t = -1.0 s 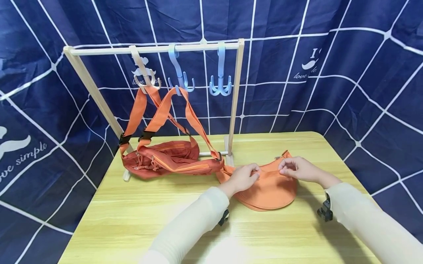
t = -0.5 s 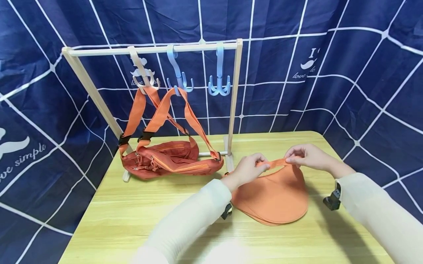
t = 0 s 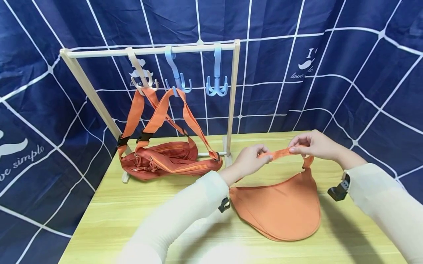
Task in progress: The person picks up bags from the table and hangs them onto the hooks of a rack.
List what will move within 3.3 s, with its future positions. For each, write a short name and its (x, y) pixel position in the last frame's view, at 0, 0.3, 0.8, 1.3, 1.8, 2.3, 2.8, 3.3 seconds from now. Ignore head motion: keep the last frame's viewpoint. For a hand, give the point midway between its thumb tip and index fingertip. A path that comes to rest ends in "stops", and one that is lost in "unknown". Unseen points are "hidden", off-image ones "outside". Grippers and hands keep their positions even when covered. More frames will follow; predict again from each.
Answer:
orange crescent shoulder bag: (280, 208) (279, 208) (276, 201) (258, 188) (241, 172) (237, 168) (231, 164) (231, 162)
left hand: (279, 157) (279, 151) (274, 141) (261, 128) (244, 113) (227, 98) (217, 84) (219, 79)
right hand: (299, 151) (299, 144) (296, 134) (285, 123) (269, 110) (252, 94) (241, 81) (241, 74)

